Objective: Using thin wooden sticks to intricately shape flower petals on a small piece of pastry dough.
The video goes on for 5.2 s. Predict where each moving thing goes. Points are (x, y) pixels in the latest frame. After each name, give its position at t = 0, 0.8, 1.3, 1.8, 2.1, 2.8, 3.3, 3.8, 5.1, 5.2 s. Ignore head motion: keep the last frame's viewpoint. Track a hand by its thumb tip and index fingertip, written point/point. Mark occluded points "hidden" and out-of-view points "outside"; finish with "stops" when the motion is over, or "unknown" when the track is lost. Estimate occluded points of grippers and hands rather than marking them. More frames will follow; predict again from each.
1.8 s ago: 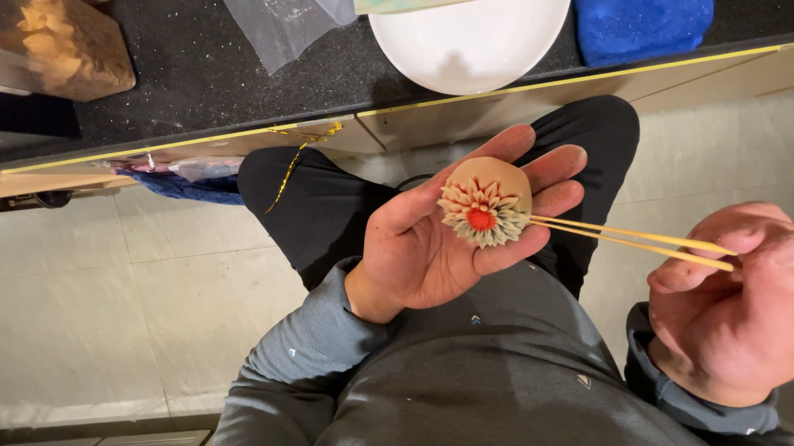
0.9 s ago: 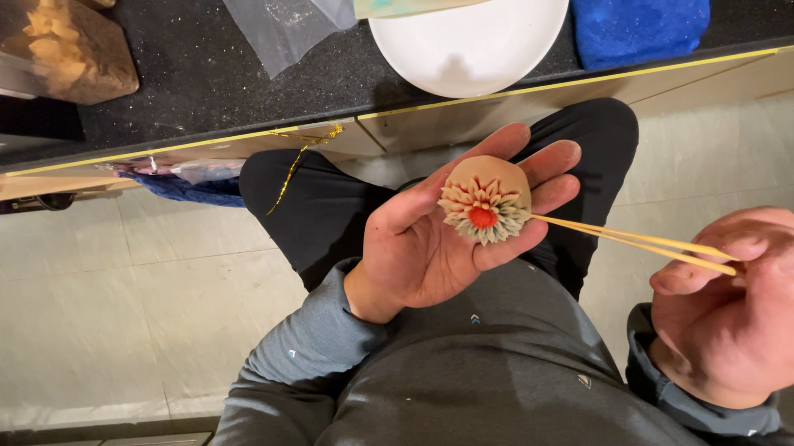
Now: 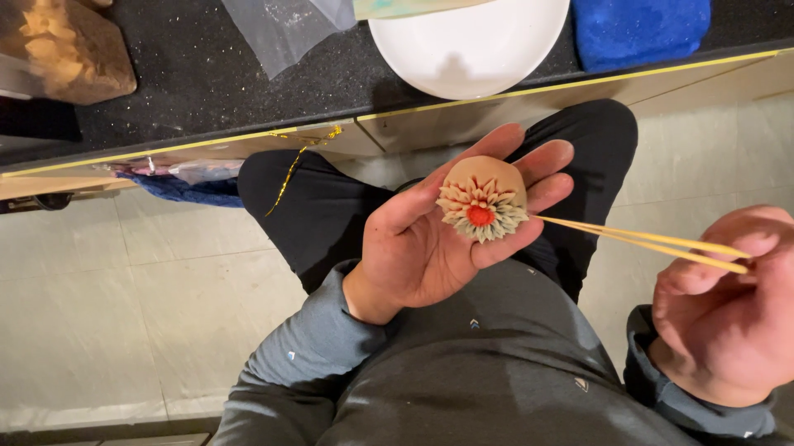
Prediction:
flower-shaped pastry dough: (483, 199) (483, 160) (485, 173) (499, 212) (502, 215) (501, 216) (496, 215) (489, 210) (495, 215) (495, 215)
pair of thin wooden sticks: (645, 239) (765, 123) (720, 191) (661, 279) (661, 278) (649, 275) (644, 272) (665, 259) (650, 257) (649, 257)
left hand: (448, 185)/(518, 132) (445, 147)/(489, 117) (458, 187)/(510, 132) (462, 210)/(543, 166) (464, 204)/(550, 168) (463, 193)/(546, 168) (460, 196)/(544, 166) (456, 203)/(531, 156) (463, 204)/(534, 160) (462, 206)/(534, 158)
right hand: (751, 240)/(750, 246) (793, 101)/(775, 98) (758, 179)/(732, 186) (714, 300)/(765, 332) (717, 278)/(754, 326) (707, 295)/(746, 322) (705, 286)/(771, 286) (787, 273)/(769, 275) (792, 251)/(753, 250) (786, 252)/(750, 248)

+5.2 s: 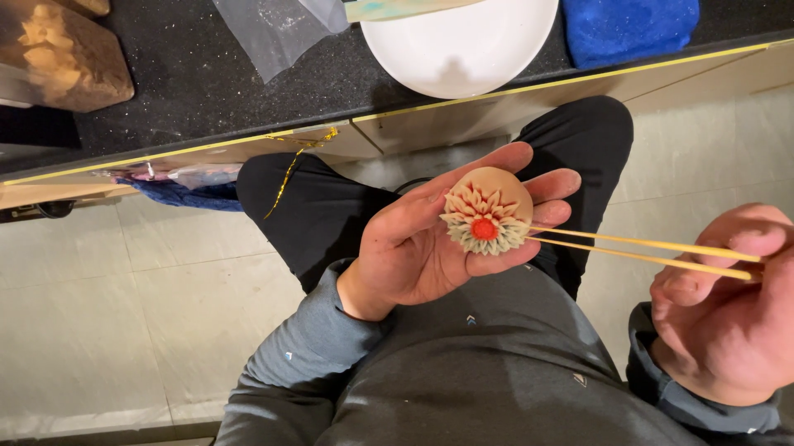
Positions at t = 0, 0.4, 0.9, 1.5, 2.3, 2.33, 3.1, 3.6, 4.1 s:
flower-shaped pastry dough: (488, 211) (486, 211) (485, 211) (482, 212) (483, 214) (483, 214) (484, 209) (483, 201) (475, 157)
pair of thin wooden sticks: (644, 250) (642, 249) (638, 248) (631, 251) (630, 253) (630, 253) (637, 253) (651, 244) (672, 89)
left hand: (454, 202)/(525, 154) (454, 202)/(526, 153) (453, 200)/(525, 155) (448, 200)/(521, 156) (453, 203)/(522, 155) (453, 203)/(522, 156) (451, 198)/(521, 151) (449, 191)/(515, 143) (441, 168)/(482, 111)
right hand: (779, 241)/(743, 239) (772, 236)/(727, 249) (761, 235)/(732, 249) (719, 243)/(712, 257) (731, 241)/(715, 268) (728, 240)/(715, 267) (695, 243)/(727, 264) (707, 254)/(738, 254) (697, 72)/(673, 74)

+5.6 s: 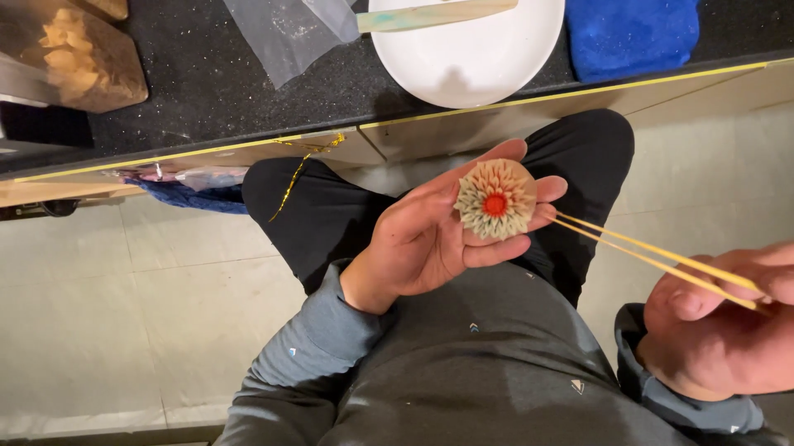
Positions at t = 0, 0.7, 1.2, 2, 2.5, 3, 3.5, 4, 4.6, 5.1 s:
flower-shaped pastry dough: (496, 199) (498, 221) (501, 221) (494, 221) (493, 216) (494, 221) (494, 221) (494, 223) stops
pair of thin wooden sticks: (655, 255) (646, 275) (644, 272) (640, 270) (652, 265) (641, 261) stops
left hand: (466, 196)/(517, 150) (469, 202)/(536, 178) (470, 203)/(536, 177) (464, 201)/(535, 174) (461, 205)/(522, 163) (462, 208)/(525, 168) (463, 209)/(525, 166) (461, 207)/(527, 170) stops
right hand: (711, 277)/(737, 291) (715, 294)/(749, 308) (731, 293)/(749, 295) (671, 271)/(740, 275) (714, 289)/(757, 264) (771, 254)/(739, 253) (769, 249)/(730, 253) (765, 246)/(726, 252) (710, 251)/(727, 257) (752, 251)/(733, 265)

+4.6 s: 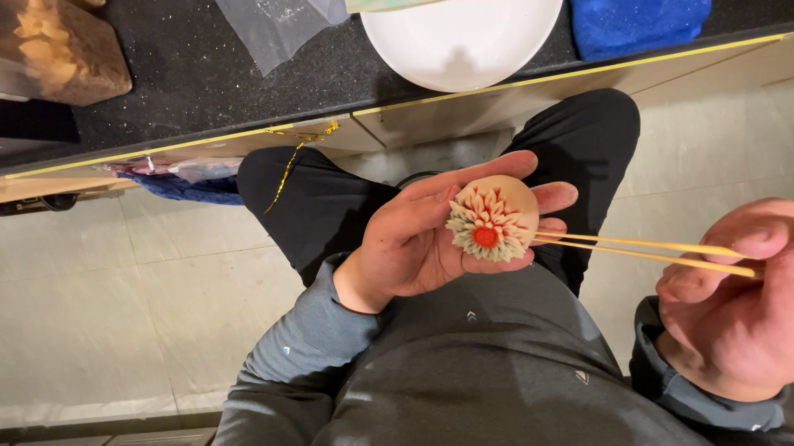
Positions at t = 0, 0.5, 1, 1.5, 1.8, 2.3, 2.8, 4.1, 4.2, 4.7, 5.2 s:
flower-shaped pastry dough: (493, 218) (495, 220) (493, 216) (491, 203) (491, 200) (483, 176) (475, 154) (487, 219) stops
pair of thin wooden sticks: (645, 250) (646, 253) (648, 252) (647, 250) (649, 246) (697, 61) (711, 106) (650, 265) (651, 265) (643, 265) (641, 266)
left hand: (460, 201)/(530, 161) (459, 205)/(528, 163) (457, 199)/(524, 157) (457, 185)/(522, 147) (456, 183)/(518, 143) (446, 166)/(473, 108) (436, 158)/(472, 106) (448, 197)/(519, 172) (447, 199)/(520, 172) stops
right hand: (720, 241)/(738, 248) (765, 240)/(744, 256) (757, 243)/(753, 261) (720, 235)/(750, 265) (746, 239)/(734, 271) (765, 49)/(730, 54) (719, 91)/(678, 98) (696, 286)/(768, 277) (682, 282)/(759, 280) (673, 274)/(753, 273) (683, 278)/(747, 275)

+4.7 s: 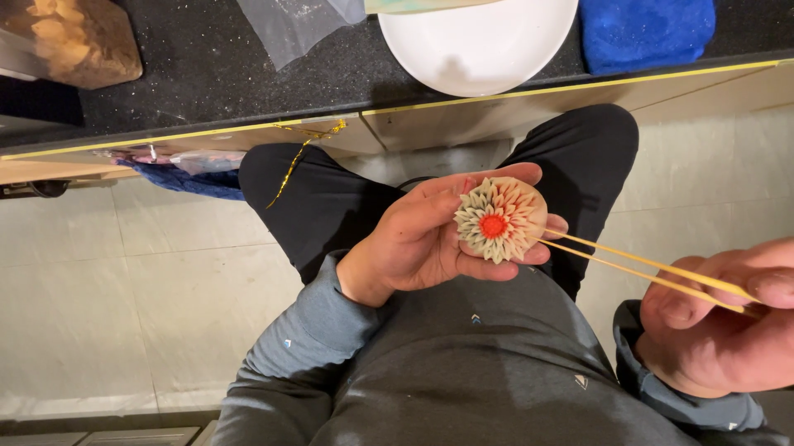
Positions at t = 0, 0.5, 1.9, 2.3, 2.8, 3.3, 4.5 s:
right hand: (677, 278)/(755, 279) (686, 283)/(749, 281) (780, 257)/(759, 264) (746, 255)/(750, 258) (724, 250)/(743, 257) (687, 250)/(733, 262) (761, 264)/(751, 277)

